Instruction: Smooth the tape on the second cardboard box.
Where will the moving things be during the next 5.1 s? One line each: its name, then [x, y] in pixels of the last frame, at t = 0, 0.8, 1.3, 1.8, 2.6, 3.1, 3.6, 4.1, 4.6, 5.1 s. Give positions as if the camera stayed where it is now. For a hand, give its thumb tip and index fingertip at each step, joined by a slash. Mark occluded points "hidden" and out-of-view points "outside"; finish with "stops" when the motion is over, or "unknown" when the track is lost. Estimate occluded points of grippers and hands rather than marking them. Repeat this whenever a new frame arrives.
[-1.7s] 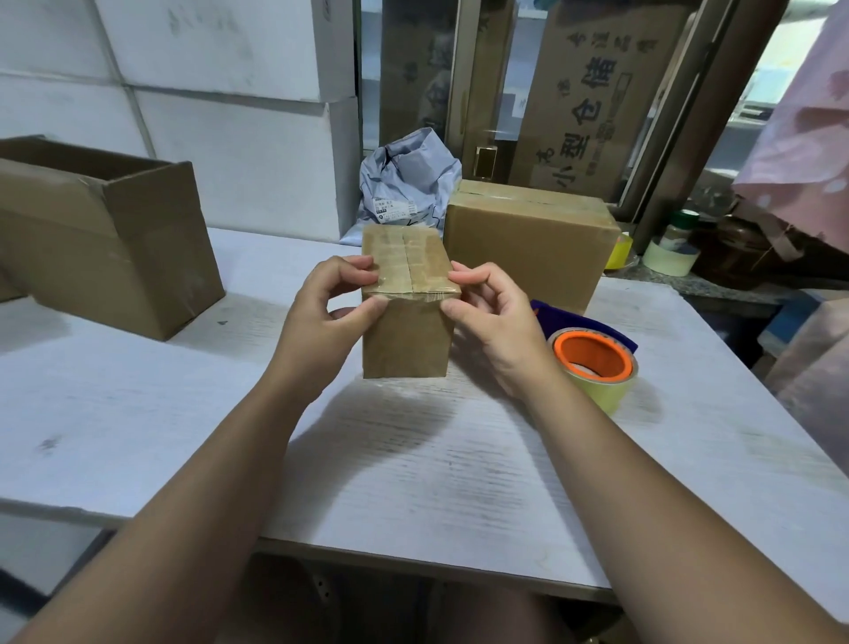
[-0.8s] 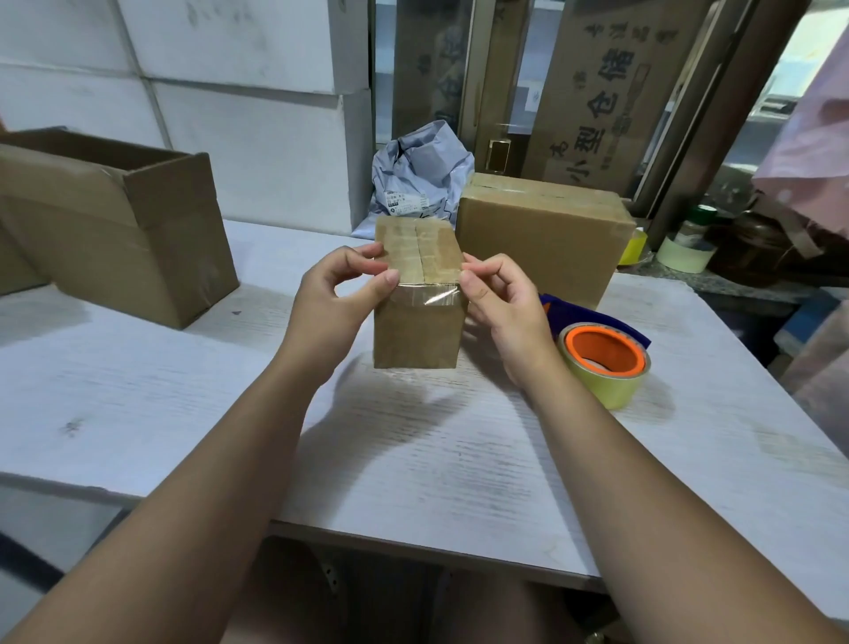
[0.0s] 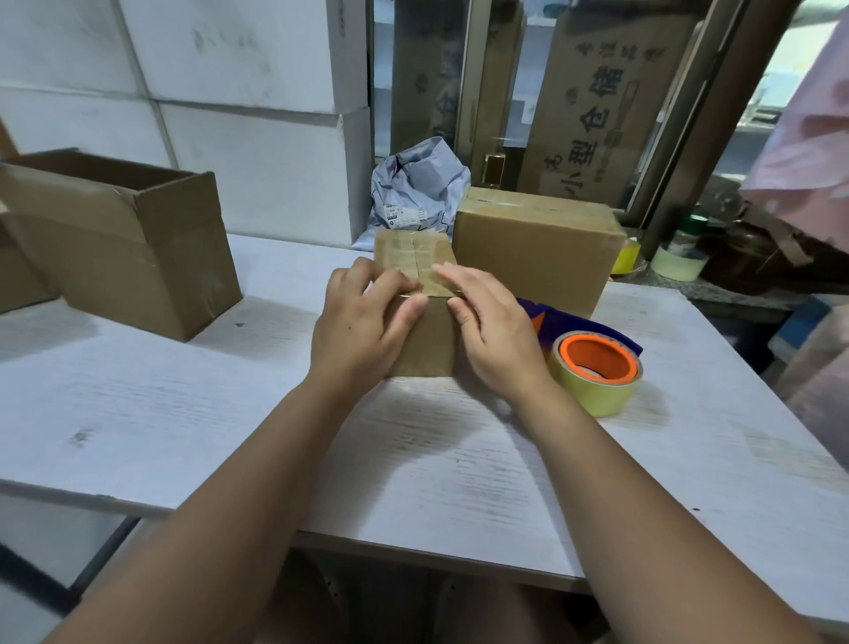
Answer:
small taped cardboard box: [418, 303] [413, 303] [412, 304] [413, 302] [364, 298] [381, 297] [394, 292] [402, 288] stops
orange and blue tape dispenser: [586, 359] [586, 359] [586, 359] [586, 359] [586, 359] [586, 359] [586, 359] [561, 355] [557, 241] [523, 220]
left hand: [418, 290]/[411, 284] [407, 292]/[420, 278] [381, 297]/[397, 268] [378, 294]/[399, 268] [274, 271]/[280, 254] [351, 275]/[357, 268] [367, 289]/[375, 272] [374, 294]/[368, 248] [505, 236]/[484, 232] [473, 240]/[482, 219]
right hand: [453, 297]/[435, 273] [430, 305]/[433, 275] [448, 292]/[436, 272] [456, 297]/[439, 273] [458, 318]/[440, 264] [424, 317]/[430, 285] [552, 308]/[519, 266] [582, 342]/[563, 328] [562, 273]/[580, 233] [541, 302]/[567, 216]

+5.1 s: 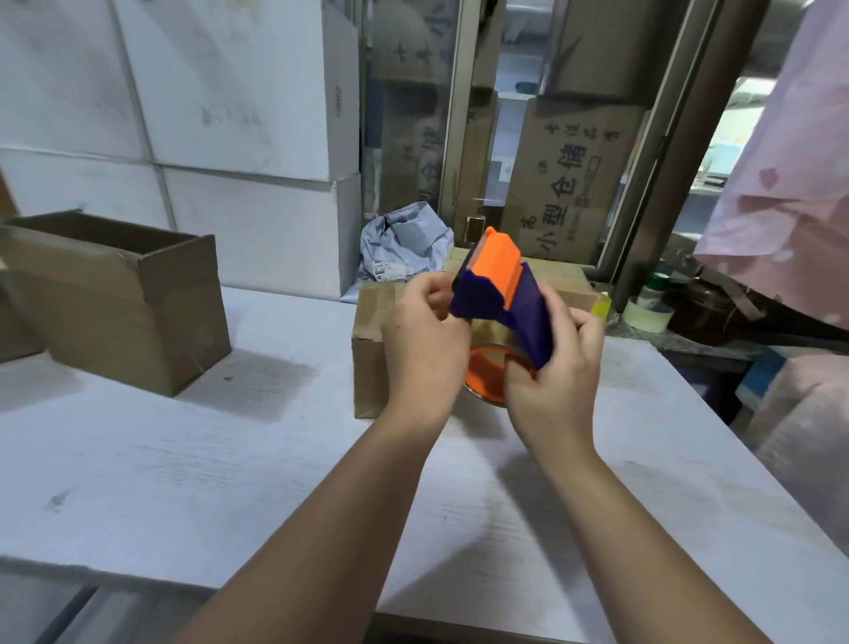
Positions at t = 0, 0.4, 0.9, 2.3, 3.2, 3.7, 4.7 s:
orange and blue tape dispenser: [500, 316] [489, 316] [500, 308] [489, 314] [486, 332] [475, 345] [466, 355]
left hand: [457, 304]/[466, 285] [422, 283]/[439, 280] [399, 272]/[401, 284] [340, 307]/[351, 330] [340, 325]/[344, 345] [341, 326]/[350, 355] [342, 381]/[360, 329]
right hand: [521, 360]/[541, 282] [524, 349]/[523, 280] [502, 340]/[524, 278] [529, 326]/[517, 277] [525, 351]/[505, 306] [497, 373]/[485, 324] [489, 382]/[485, 331]

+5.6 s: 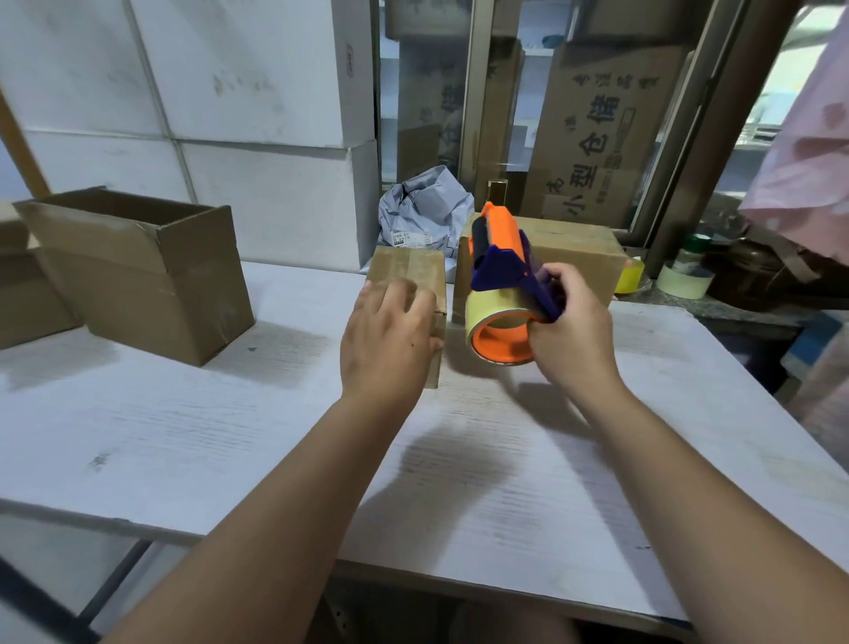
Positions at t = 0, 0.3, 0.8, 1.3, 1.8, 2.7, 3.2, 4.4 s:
orange and blue tape dispenser: [507, 287] [495, 276] [537, 280] [530, 328] [533, 338] [527, 313] [527, 326] [560, 384]
left hand: [430, 345]/[418, 317] [434, 328]/[425, 295] [428, 324]/[419, 301] [427, 328]/[418, 307] [425, 324]/[420, 302] [453, 363]/[446, 302] [467, 381]/[449, 329] [488, 341]/[491, 279]
right hand: [542, 323]/[528, 277] [535, 296]/[521, 244] [555, 318]/[551, 281] [574, 330]/[556, 291] [575, 331]/[547, 292] [539, 282]/[502, 268] [532, 291]/[514, 286] [602, 366]/[567, 371]

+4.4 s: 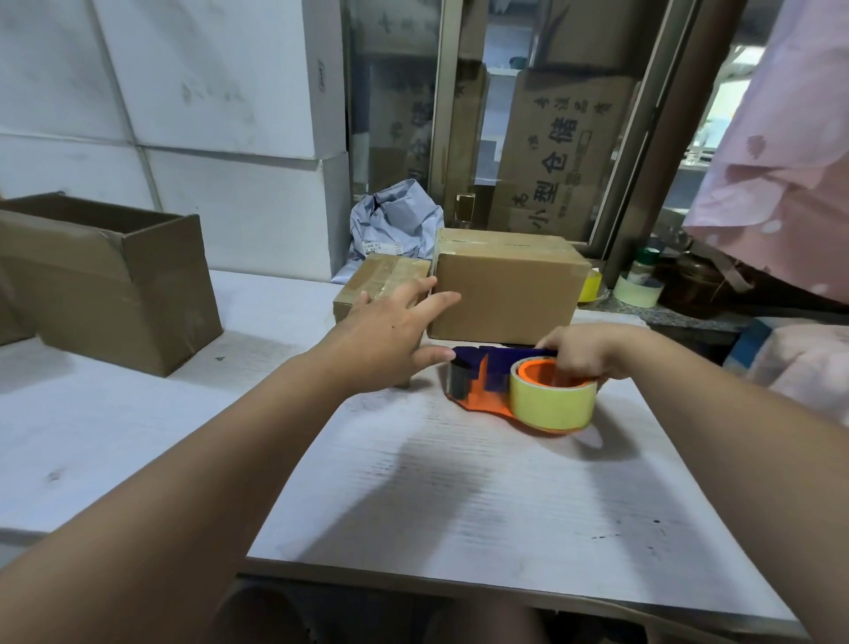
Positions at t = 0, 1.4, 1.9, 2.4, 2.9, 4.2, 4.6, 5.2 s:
small taped cardboard box: [382, 316] [375, 325] [379, 332] stops
left hand: [455, 348]/[458, 289] [330, 327]/[336, 302] [334, 332]/[337, 318] [341, 335]/[344, 307] [347, 334]/[346, 319] [349, 331]/[350, 320] [326, 309]/[353, 318] [360, 322]/[349, 321]
right hand: [562, 370]/[531, 376] [430, 322]/[405, 299] [435, 333]/[414, 307] [424, 336]/[412, 309] [416, 336]/[410, 311] [412, 332]/[407, 309] [433, 333]/[410, 314] [411, 330]/[413, 310]

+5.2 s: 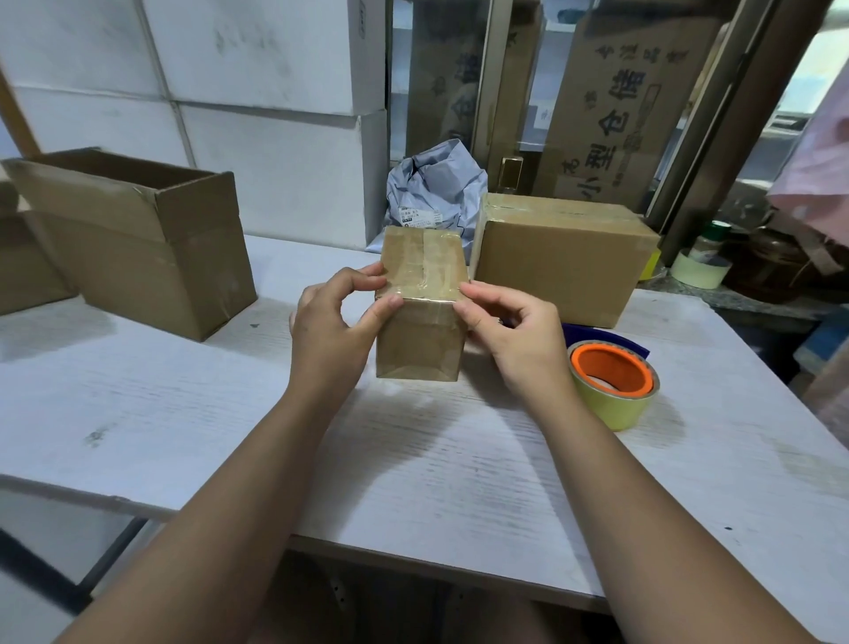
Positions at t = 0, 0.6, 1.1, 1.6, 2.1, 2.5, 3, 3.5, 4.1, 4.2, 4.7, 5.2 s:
small taped cardboard box: [422, 304] [429, 309] [431, 308] [427, 305] [430, 302] [423, 300] [405, 276] [418, 242] [459, 233] [461, 231] [467, 225] [479, 223]
large sealed cardboard box: [562, 260] [562, 260] [562, 260] [562, 260] [562, 260] [562, 260] [562, 260] [562, 260] [562, 260] [562, 260] [564, 257] [583, 260]
left hand: [403, 291]/[391, 290] [424, 302]/[385, 285] [431, 318]/[387, 283] [382, 299]/[387, 285] [386, 295]/[390, 285] [386, 313]/[400, 275] [414, 315]/[419, 269] [440, 265]/[440, 220] [445, 255]/[470, 213] [440, 259]/[465, 212] [385, 219]/[368, 213] [417, 237]/[376, 209]
right hand: [456, 302]/[459, 280] [444, 312]/[455, 292] [442, 315]/[454, 289] [459, 310]/[457, 289] [458, 314]/[455, 288] [485, 317]/[479, 268] [473, 328]/[474, 282] [467, 327]/[450, 303] [469, 321]/[450, 315] stops

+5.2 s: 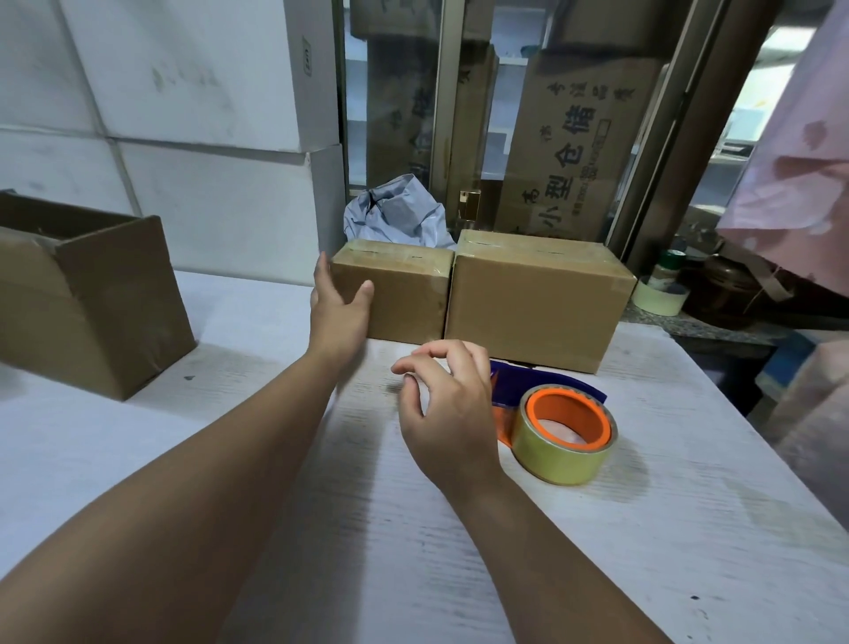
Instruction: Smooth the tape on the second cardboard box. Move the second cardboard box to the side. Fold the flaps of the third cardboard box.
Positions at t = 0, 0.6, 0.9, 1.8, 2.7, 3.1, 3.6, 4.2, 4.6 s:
small taped cardboard box: [390, 292] [263, 290] stops
cardboard box with loose flaps: [84, 295] [84, 295] [72, 298] [346, 347] [381, 354] [376, 356] stops
left hand: [366, 278]/[324, 250] [249, 292]/[254, 258] [101, 261]/[97, 229] [249, 239]/[220, 201] [267, 285]/[268, 282] [287, 307]/[265, 282] [283, 293]/[247, 271] [267, 295]/[273, 228] [409, 290]/[395, 250]
right hand: [418, 376]/[399, 370] [340, 358]/[316, 308] [323, 340]/[299, 285] [463, 301]/[420, 282] [415, 293]/[400, 237] [438, 226]/[404, 245] [418, 313]/[413, 316] [440, 305]/[423, 310] [475, 339]/[443, 319]

